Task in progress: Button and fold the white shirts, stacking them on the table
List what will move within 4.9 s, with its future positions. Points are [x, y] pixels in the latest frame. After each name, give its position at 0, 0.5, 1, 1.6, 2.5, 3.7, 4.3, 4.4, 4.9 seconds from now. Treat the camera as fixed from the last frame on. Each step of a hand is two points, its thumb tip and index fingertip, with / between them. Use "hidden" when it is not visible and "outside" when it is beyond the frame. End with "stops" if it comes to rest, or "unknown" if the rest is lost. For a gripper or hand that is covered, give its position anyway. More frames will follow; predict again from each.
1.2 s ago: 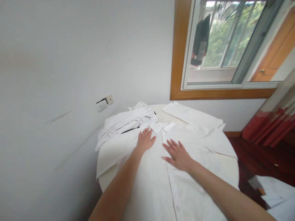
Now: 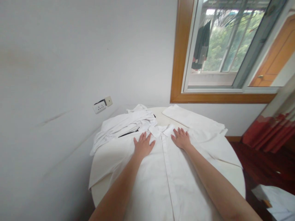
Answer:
left hand: [154, 141]/[151, 134] [153, 142]/[156, 137] [156, 143]/[160, 137] [156, 143]/[160, 138] [158, 143]/[160, 136] [160, 144]/[161, 137] [161, 146]/[163, 139] stops
right hand: [172, 135]/[175, 130] [168, 140]/[164, 139] [163, 137]/[164, 139] [164, 137]/[164, 138] [163, 140]/[161, 139] [165, 149]/[164, 143] [168, 147]/[166, 141] [169, 146]/[168, 139] [172, 138]/[173, 131]

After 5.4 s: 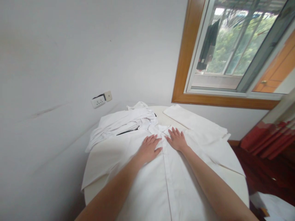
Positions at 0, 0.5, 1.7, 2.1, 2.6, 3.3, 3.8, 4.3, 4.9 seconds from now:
white collared button-up shirt: [166, 174] [166, 174] [166, 174] [166, 174] [166, 174] [166, 174] [166, 174] [166, 174] [167, 182]
left hand: [160, 147]/[161, 139] [155, 140]/[154, 132] [168, 152]/[166, 142] [163, 149]/[163, 140] [154, 148]/[151, 139] [152, 146]/[145, 138] [146, 151]/[145, 142] [135, 147]/[138, 141] [110, 143]/[107, 144]
right hand: [166, 137]/[169, 130] [166, 137]/[169, 131] [180, 143]/[182, 136] [186, 142]/[188, 136] [178, 149]/[178, 140] [178, 148]/[178, 140] [169, 147]/[168, 139] [149, 153]/[148, 144] [149, 153]/[148, 144]

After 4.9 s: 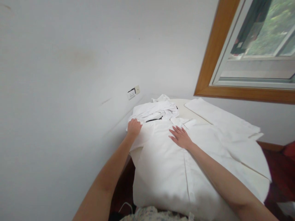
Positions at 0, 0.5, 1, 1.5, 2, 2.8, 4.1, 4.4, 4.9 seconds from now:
left hand: [142, 125]/[139, 126] [144, 124]/[141, 126] [172, 124]/[168, 125] [159, 128]/[156, 130] [142, 133]/[140, 136] [195, 134]/[193, 136] [159, 129]/[157, 130] [169, 128]/[167, 128] [183, 131]/[184, 133]
right hand: [171, 137]/[170, 130] [171, 137]/[170, 130] [171, 137]/[170, 130] [172, 136]/[171, 131] [177, 130]/[174, 130] [201, 135]/[196, 134] [191, 137]/[191, 140] [197, 138]/[196, 141] [190, 138]/[184, 130]

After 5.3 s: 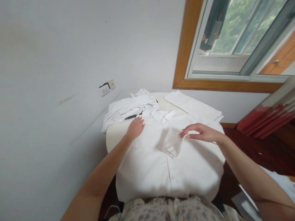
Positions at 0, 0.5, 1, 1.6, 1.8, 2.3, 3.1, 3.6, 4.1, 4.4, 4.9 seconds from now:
left hand: [144, 124]/[145, 121] [144, 125]/[141, 119] [144, 125]/[142, 119] [133, 148]/[138, 142] [133, 146]/[139, 141] [125, 144]/[129, 136] [125, 145]/[132, 136] [144, 144]/[148, 138] [142, 141]/[143, 135] [136, 126]/[131, 126] [135, 125]/[131, 126]
right hand: [188, 137]/[182, 137] [213, 138]/[211, 138] [224, 146]/[222, 148] [222, 148]/[219, 148] [225, 147]/[221, 147] [223, 152]/[219, 152] [220, 168]/[215, 169] [172, 147]/[164, 144] [158, 149]/[153, 138] stops

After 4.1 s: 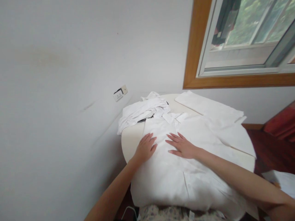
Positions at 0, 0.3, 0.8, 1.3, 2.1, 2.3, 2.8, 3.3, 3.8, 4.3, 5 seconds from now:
left hand: [155, 144]/[156, 137] [149, 128]/[143, 128] [147, 127]/[144, 129] [147, 127]/[145, 125] [153, 128]/[151, 121] [151, 126]/[150, 120] [149, 139]/[149, 131] [149, 138]/[149, 130] [169, 149]/[169, 138] unknown
right hand: [171, 152]/[166, 141] [171, 152]/[166, 141] [171, 152]/[166, 141] [172, 152]/[166, 142] [171, 151]/[166, 142] [171, 152]/[166, 142] [172, 154]/[166, 142] [180, 159]/[172, 147] [179, 172]/[171, 155] [191, 181]/[179, 165] [199, 170]/[191, 153]

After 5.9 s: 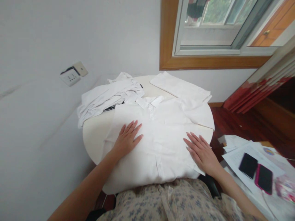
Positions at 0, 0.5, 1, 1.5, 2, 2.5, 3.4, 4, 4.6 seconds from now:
left hand: [141, 136]/[142, 126] [141, 137]/[142, 126] [135, 132]/[135, 122] [125, 126]/[122, 118] [149, 136]/[152, 126] [131, 122]/[130, 114] [126, 121]/[128, 114] [124, 131]/[125, 123] unknown
right hand: [190, 151]/[184, 140] [157, 149]/[153, 136] [159, 161]/[152, 151] unknown

